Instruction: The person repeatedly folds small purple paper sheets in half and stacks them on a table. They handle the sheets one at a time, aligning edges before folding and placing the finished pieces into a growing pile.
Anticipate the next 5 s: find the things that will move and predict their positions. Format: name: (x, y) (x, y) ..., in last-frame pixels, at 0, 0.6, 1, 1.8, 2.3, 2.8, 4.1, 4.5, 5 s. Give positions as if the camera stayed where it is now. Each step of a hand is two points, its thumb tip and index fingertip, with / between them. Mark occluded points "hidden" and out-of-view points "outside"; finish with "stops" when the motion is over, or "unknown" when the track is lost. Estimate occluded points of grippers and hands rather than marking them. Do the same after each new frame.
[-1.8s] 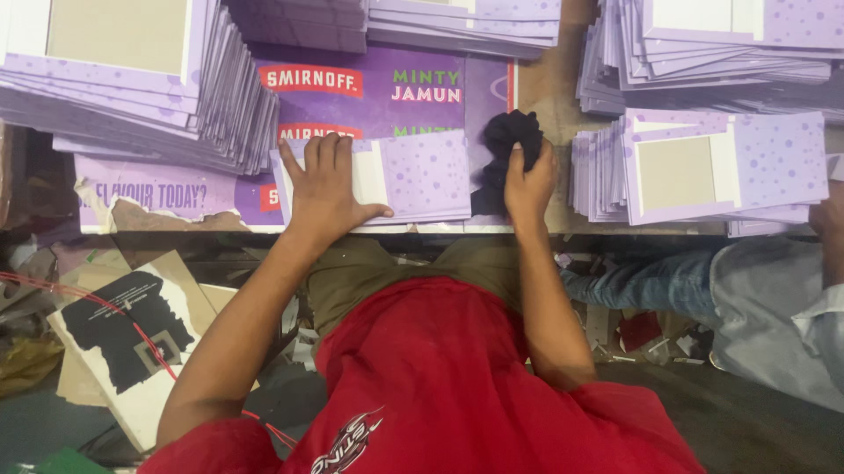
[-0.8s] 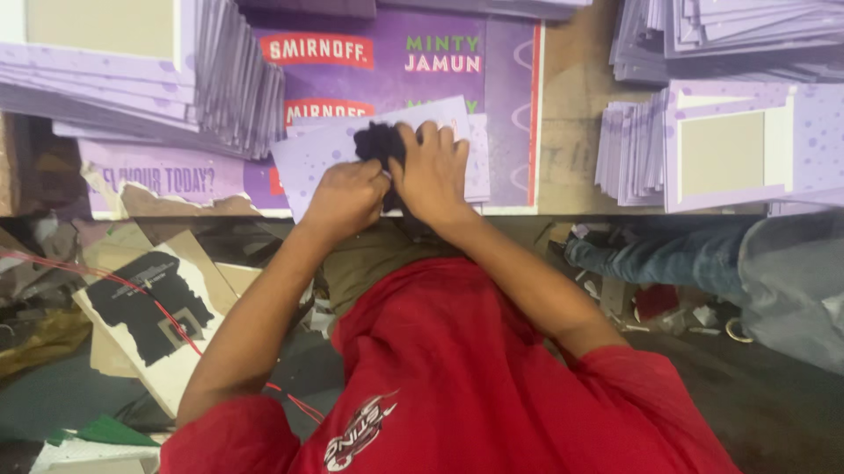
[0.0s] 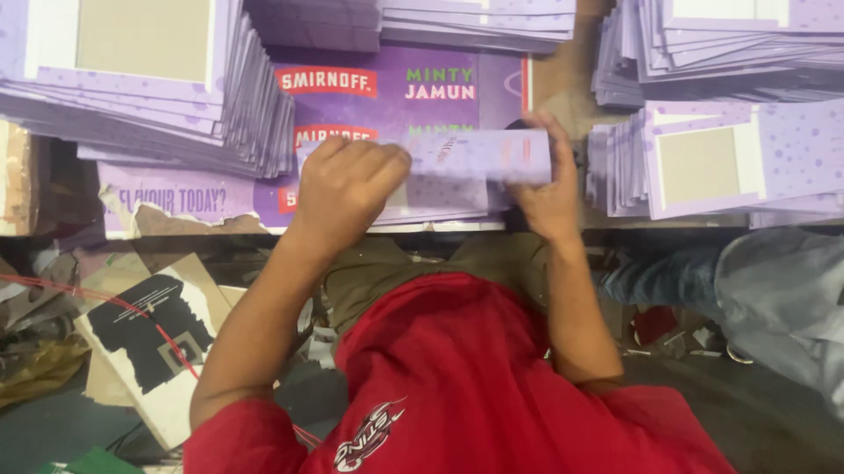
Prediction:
black cloth: (517, 165) (542, 144) (542, 144) (542, 144) (542, 144) (542, 144) (542, 144) (542, 144) (547, 130)
small stack of purple sheets: (409, 195) (409, 195) (409, 195) (409, 195) (397, 160) (392, 174) (414, 195) (410, 184) (422, 174)
purple dotted sheet: (425, 155) (418, 160) (508, 71) outside outside stops
purple dotted sheet: (429, 198) (429, 198) (429, 198) (429, 198) (408, 136) (394, 163) hidden (413, 196) (423, 167)
left hand: (391, 173)/(397, 162) (411, 197)/(405, 208) (393, 183)/(387, 162) (411, 225)/(416, 151) (411, 226)/(410, 144) (338, 185)/(303, 190) (358, 213)/(336, 182) (360, 199)/(328, 169) (389, 171)/(342, 134)
right hand: (498, 173)/(542, 112) (508, 189)/(541, 148) (590, 89)/(601, 74) (525, 18)/outside (469, 182)/(490, 162) (453, 177)/(473, 163) (476, 214)/(494, 181) (465, 207)/(491, 159) (524, 161)/(555, 130)

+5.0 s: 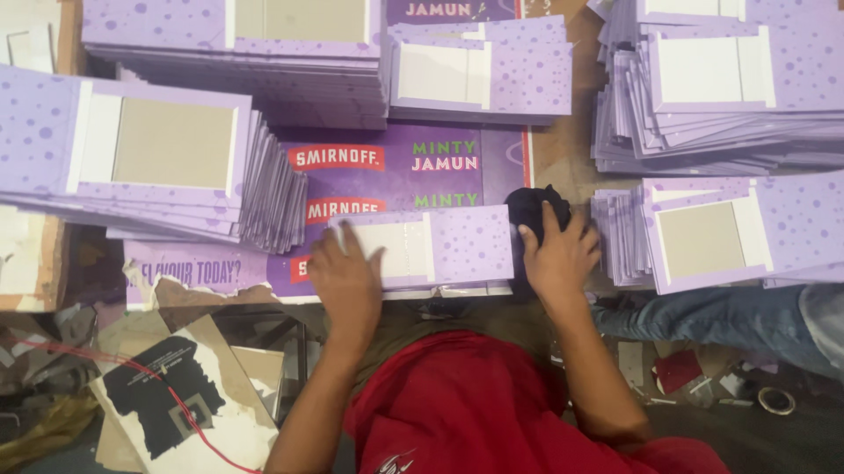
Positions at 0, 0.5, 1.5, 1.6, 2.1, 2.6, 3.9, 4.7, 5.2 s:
black cloth: (535, 221) (489, 255) (537, 208) stops
left hand: (391, 249)/(345, 218) (437, 287)/(409, 207) (431, 296)/(408, 213) (433, 296)/(406, 213) (434, 295)/(403, 218) (435, 297)/(404, 219) (436, 292)/(405, 216) (442, 273)/(416, 220) (424, 231)/(417, 219)
right hand: (520, 232)/(547, 202) (479, 267)/(495, 251) (484, 238)/(500, 224) (482, 241)/(504, 223) (478, 239)/(508, 212) (469, 217)/(490, 197) (466, 232)/(505, 198) (480, 254)/(487, 237) (454, 270)/(451, 239)

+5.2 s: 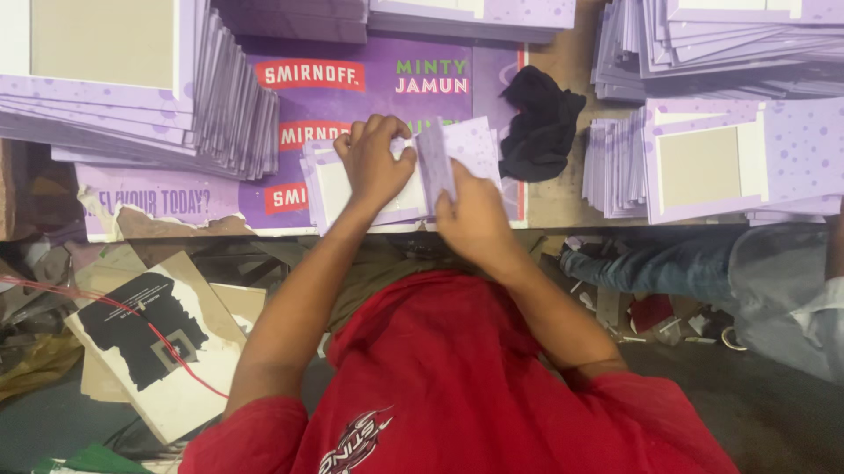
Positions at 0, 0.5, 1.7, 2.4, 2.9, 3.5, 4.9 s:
black cloth: (541, 124) (541, 124) (541, 124) (541, 124) (541, 124) (470, 152) (531, 146)
purple dotted sheet: (409, 175) (400, 174) (391, 194) (466, 9) outside outside outside
purple dotted sheet: hidden hidden (388, 161) (388, 161) (388, 161) (388, 161) (394, 190)
left hand: (415, 154)/(408, 140) (423, 232)/(421, 163) (387, 199)/(400, 176) (407, 93)/(396, 50) (430, 183)/(409, 134) (424, 223)/(374, 135) (416, 231)/(381, 142)
right hand: (446, 193)/(443, 159) (456, 185)/(455, 157) (513, 163)/(477, 158) (561, 21)/(559, 15) outside (473, 167)/(477, 128) (457, 166)/(479, 147)

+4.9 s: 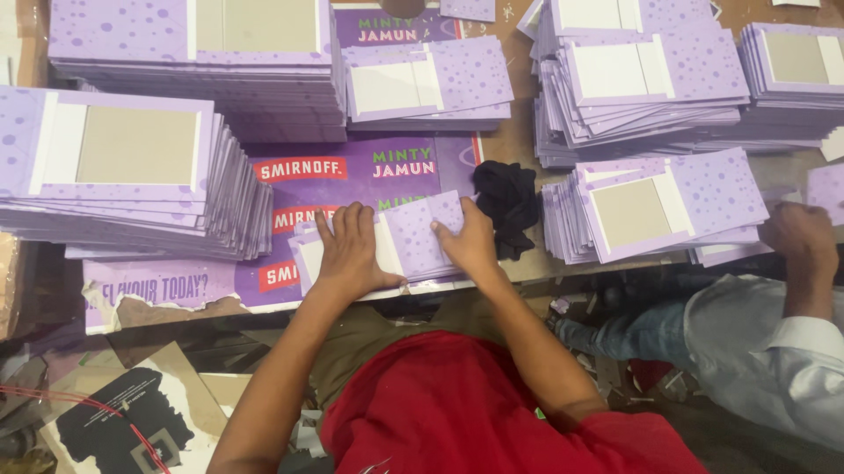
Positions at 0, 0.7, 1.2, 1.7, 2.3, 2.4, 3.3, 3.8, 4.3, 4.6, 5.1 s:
purple dotted sheet: (382, 244) (377, 251) (374, 246) (394, 223) (427, 74) (423, 70) (422, 78) stops
purple dotted sheet: hidden hidden hidden hidden (381, 236) (381, 236) (383, 241) (376, 246) (361, 242) (378, 237) (371, 170)
left hand: (403, 286)/(367, 209) (411, 284)/(393, 239) (400, 288)/(383, 232) (401, 275)/(380, 188) (415, 245)/(388, 187) (414, 272)/(390, 201) (416, 279)/(398, 212) (416, 280)/(384, 211) (398, 255)/(391, 220) (406, 275)/(381, 204) (349, 200)/(348, 184)
right hand: (435, 225)/(452, 208) (417, 245)/(421, 210) (437, 244)/(441, 220) (474, 223)/(470, 203) (471, 87)/(475, 71) (463, 84)/(469, 82) (440, 221)/(456, 194) (428, 235)/(433, 198) (339, 282)/(349, 224) (436, 226)/(429, 215) (446, 207)/(466, 159)

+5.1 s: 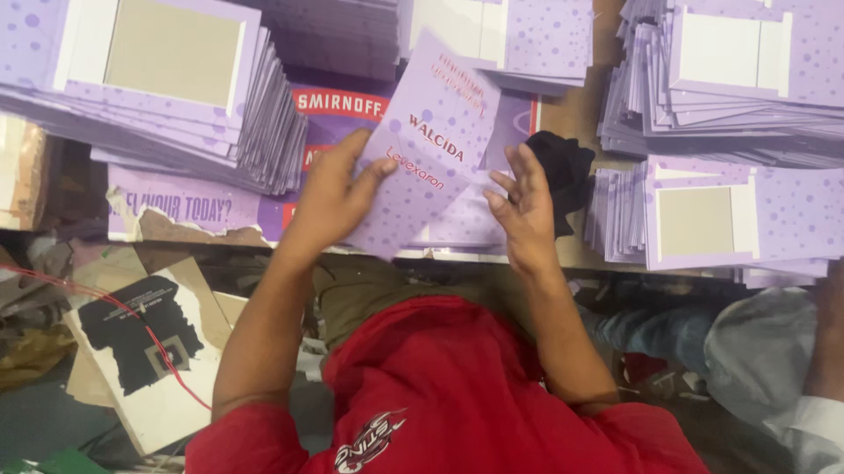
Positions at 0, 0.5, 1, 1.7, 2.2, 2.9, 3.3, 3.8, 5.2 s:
purple dotted sheet: (422, 145) (520, 80) (500, 43) (492, 48) (492, 48) (492, 48) (492, 48) (492, 48) hidden
purple dotted sheet: (455, 217) (455, 217) (448, 199) (439, 204) (385, 215) (406, 217) (355, 227) (427, 199) (494, 37)
left hand: (390, 171)/(390, 152) (496, 112)/(531, 79) (482, 95)/(496, 54) (446, 264)/(425, 164) (402, 248)/(397, 207) (421, 250)/(427, 208) (417, 266)/(417, 227) (424, 243)/(409, 195) (496, 77)/(487, 22)
right hand: (490, 197)/(520, 148) (485, 219)/(512, 192) (485, 220)/(500, 212) (451, 225)/(466, 196) (366, 263)/(393, 203) (427, 231)/(449, 195) (391, 248)/(393, 199) (504, 186)/(505, 166) (473, 214)/(488, 203)

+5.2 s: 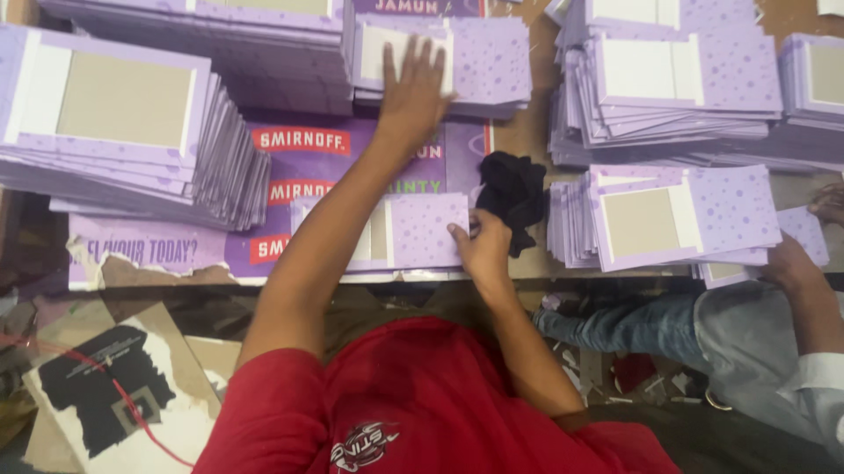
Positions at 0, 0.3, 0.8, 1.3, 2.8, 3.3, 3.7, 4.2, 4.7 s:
purple dotted sheet: (389, 230) (392, 235) (377, 241) (367, 235) (443, 69) stops
purple dotted sheet with grey panel: hidden hidden hidden (429, 228) (379, 231) stops
left hand: (457, 93)/(442, 44) (430, 261)/(413, 203) (391, 245)/(382, 221) (412, 253)/(390, 218) (434, 268)/(430, 198) (431, 269)/(421, 196) stops
right hand: (451, 227)/(465, 215) (459, 225)/(472, 213) (442, 241)/(447, 202) (360, 277)/(364, 214) (455, 232)/(465, 216) (438, 218)/(463, 194) (445, 203)/(465, 195) (448, 216)/(466, 201) (445, 221)/(456, 209)

